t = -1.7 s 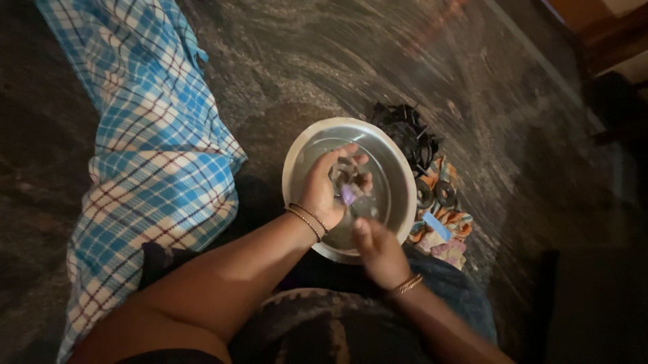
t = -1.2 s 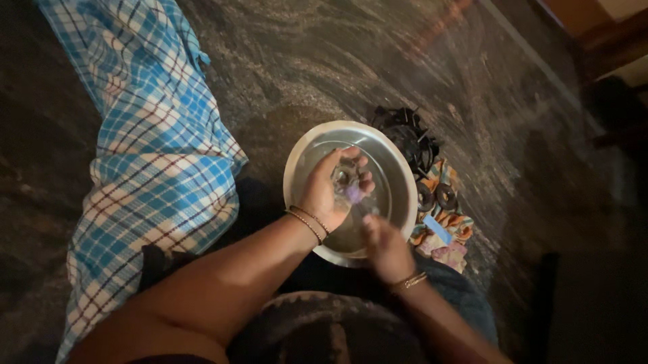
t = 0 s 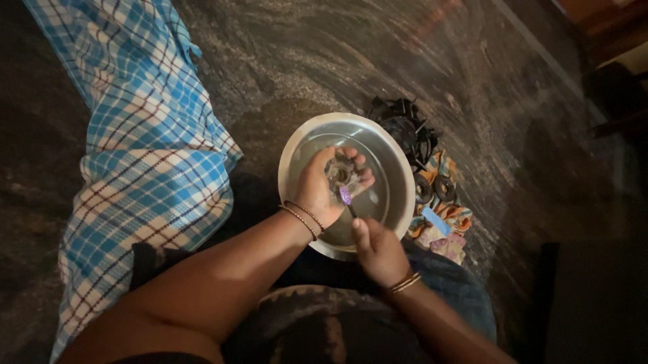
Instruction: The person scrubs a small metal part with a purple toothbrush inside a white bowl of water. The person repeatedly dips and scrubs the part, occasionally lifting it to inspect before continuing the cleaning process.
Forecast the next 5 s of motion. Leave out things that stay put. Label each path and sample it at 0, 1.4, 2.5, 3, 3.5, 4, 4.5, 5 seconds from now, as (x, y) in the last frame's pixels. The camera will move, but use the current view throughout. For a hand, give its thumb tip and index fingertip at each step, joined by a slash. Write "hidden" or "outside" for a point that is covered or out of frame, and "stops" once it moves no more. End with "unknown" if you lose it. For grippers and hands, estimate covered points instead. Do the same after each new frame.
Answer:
small round metal burner cap: (341, 175) (347, 186) (358, 166) (388, 163) (375, 160) (386, 171) (375, 177) (357, 168)
purple toothbrush: (360, 225) (380, 209) (386, 221) (397, 206) (392, 218) (402, 200) (394, 200) (374, 201)
left hand: (331, 148)/(349, 157) (335, 154)/(353, 164) (354, 135)/(364, 148) (380, 114)/(399, 148) (368, 105)/(381, 142) (380, 116)/(389, 154) (374, 119)/(388, 152) (354, 110)/(362, 142)
right hand: (361, 216)/(362, 227) (370, 210)/(369, 227) (380, 217)/(378, 214) (395, 209)/(389, 210) (393, 212)/(384, 215) (399, 206)/(387, 206) (393, 205)/(382, 212) (374, 196)/(364, 208)

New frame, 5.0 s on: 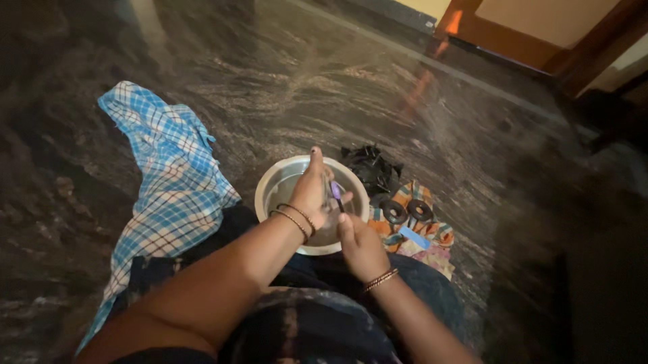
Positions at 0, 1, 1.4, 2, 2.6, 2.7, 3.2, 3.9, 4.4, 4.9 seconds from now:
small round metal burner cap: (330, 196) (324, 210) (328, 215) (323, 211) (327, 195) (322, 192) (325, 195) (322, 198) (327, 196) (327, 205)
purple toothbrush: (347, 219) (339, 228) (344, 226) (340, 228) (351, 236) (352, 235) (356, 231) stops
left hand: (316, 152)/(332, 176) (307, 168)/(322, 191) (312, 173)/(331, 188) (304, 175)/(323, 192) (321, 174)/(337, 180) (315, 173)/(330, 181) (314, 175)/(331, 177) (310, 176)/(324, 178) (312, 175)/(332, 174) (312, 176)/(329, 185)
right hand: (343, 213)/(343, 228) (338, 226)/(336, 236) (339, 226)/(339, 239) (337, 228)/(334, 240) (346, 232)/(351, 244) (345, 230)/(350, 239) (350, 227)/(354, 229) (353, 227)/(354, 238) stops

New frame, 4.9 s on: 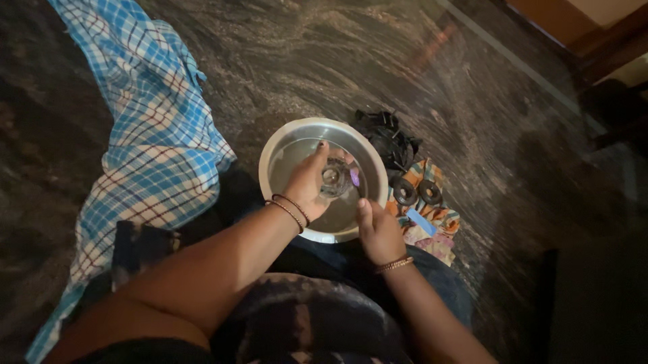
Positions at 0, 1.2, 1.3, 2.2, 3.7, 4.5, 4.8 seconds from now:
small round metal burner cap: (333, 177) (335, 185) (336, 186) (338, 184) (338, 194) (334, 183) (336, 185)
purple toothbrush: (366, 207) (364, 211) (364, 212) (367, 205) (362, 210) (380, 205) (365, 207)
left hand: (320, 142)/(339, 155) (331, 160)/(339, 162) (334, 161)/(340, 163) (329, 154)/(343, 161) (335, 162)/(361, 169) (336, 164)/(341, 178) (337, 166)/(345, 182)
right hand: (361, 203)/(359, 217) (360, 210)/(358, 230) (361, 210)/(358, 231) (362, 205)/(361, 224) (357, 203)/(357, 213) (377, 198)/(369, 213) (352, 201)/(358, 207)

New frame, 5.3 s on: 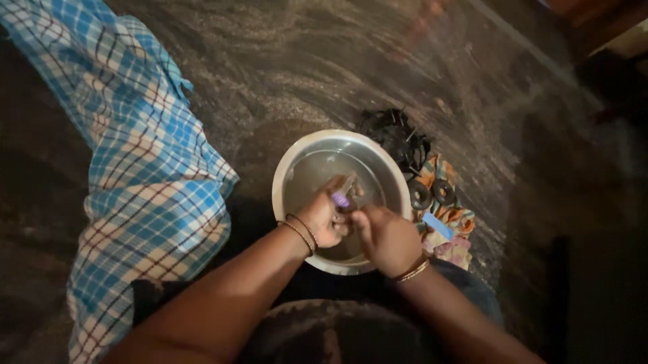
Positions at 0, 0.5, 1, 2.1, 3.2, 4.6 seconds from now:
purple toothbrush: (369, 218) (385, 198) (379, 209) (382, 212) (387, 207) (381, 205)
left hand: (343, 175)/(353, 194) (347, 181)/(354, 198) (334, 182)/(341, 201) (341, 170)/(363, 189) (345, 172)/(359, 187) (337, 165)/(366, 176)
right hand: (359, 210)/(365, 211) (372, 197)/(377, 208) (368, 205)/(374, 211) (369, 207)/(374, 208) (370, 211)/(378, 219) (376, 196)/(375, 212)

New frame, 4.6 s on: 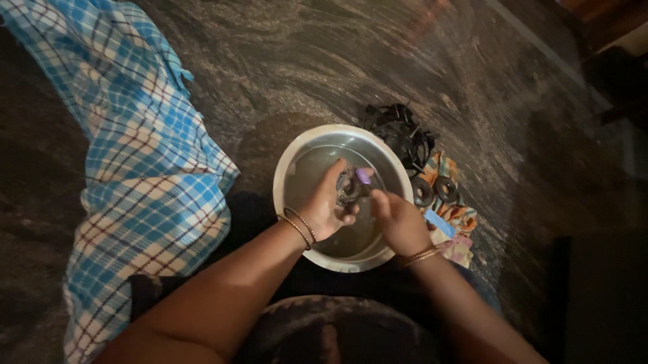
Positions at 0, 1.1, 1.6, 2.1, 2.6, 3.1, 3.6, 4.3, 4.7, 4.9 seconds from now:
small round metal burner cap: (349, 188) (350, 183) (343, 175) (340, 178) (339, 180) (343, 184) (352, 198) (357, 199) (359, 192) (357, 198)
purple toothbrush: (383, 202) (395, 210) (380, 217) (372, 222) (374, 220) (371, 222) (404, 203) (398, 209) (357, 237) (398, 207)
left hand: (339, 161)/(368, 173) (334, 158)/(356, 165) (331, 148)/(346, 158) (330, 152)/(344, 159) (335, 153)/(346, 162) (341, 159)/(353, 165) (357, 175)/(367, 184) (363, 183)/(364, 197) (363, 177)/(374, 187) (362, 180)/(365, 194)
right hand: (378, 193)/(377, 209) (391, 205)/(392, 204) (371, 216)/(367, 217) (367, 212)/(364, 212) (370, 214)/(369, 210) (365, 220)/(363, 217) (387, 222)/(386, 210) (376, 218)/(381, 212) (351, 234)/(346, 243) (373, 215)/(381, 211)

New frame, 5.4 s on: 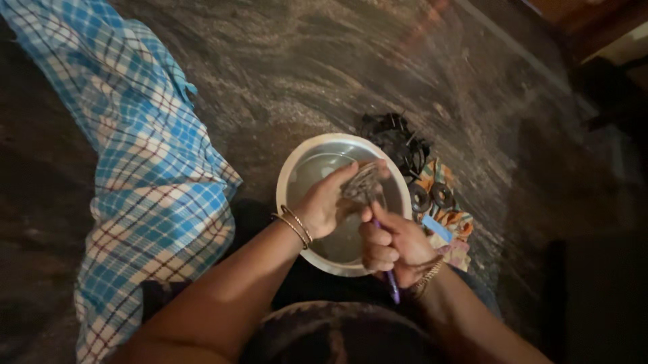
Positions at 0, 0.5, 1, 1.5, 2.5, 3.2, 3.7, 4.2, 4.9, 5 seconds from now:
small round metal burner cap: (360, 183) (361, 192) (350, 189) (345, 178) (357, 199) (357, 191) (362, 182) (354, 191) (361, 190) (365, 184)
purple toothbrush: (381, 240) (366, 226) (357, 234) (389, 217) (362, 235) (367, 244) (374, 236) (403, 203) (384, 226) (381, 237)
left hand: (353, 165)/(378, 165) (362, 173)/(380, 172) (356, 170)/(361, 178) (337, 155)/(355, 157) (360, 174)/(371, 181) (361, 170)/(374, 178) (355, 162)/(377, 163) (355, 169)/(365, 182) (372, 200)/(379, 155) (357, 170)/(377, 159)
right hand: (380, 202)/(370, 217) (352, 212)/(348, 227) (348, 227)/(347, 240) (385, 214)/(372, 225) (358, 224)/(357, 246) (361, 221)/(357, 241) (375, 203)/(368, 222) (385, 212)/(389, 200) (377, 206)/(374, 228) (378, 206)/(371, 229)

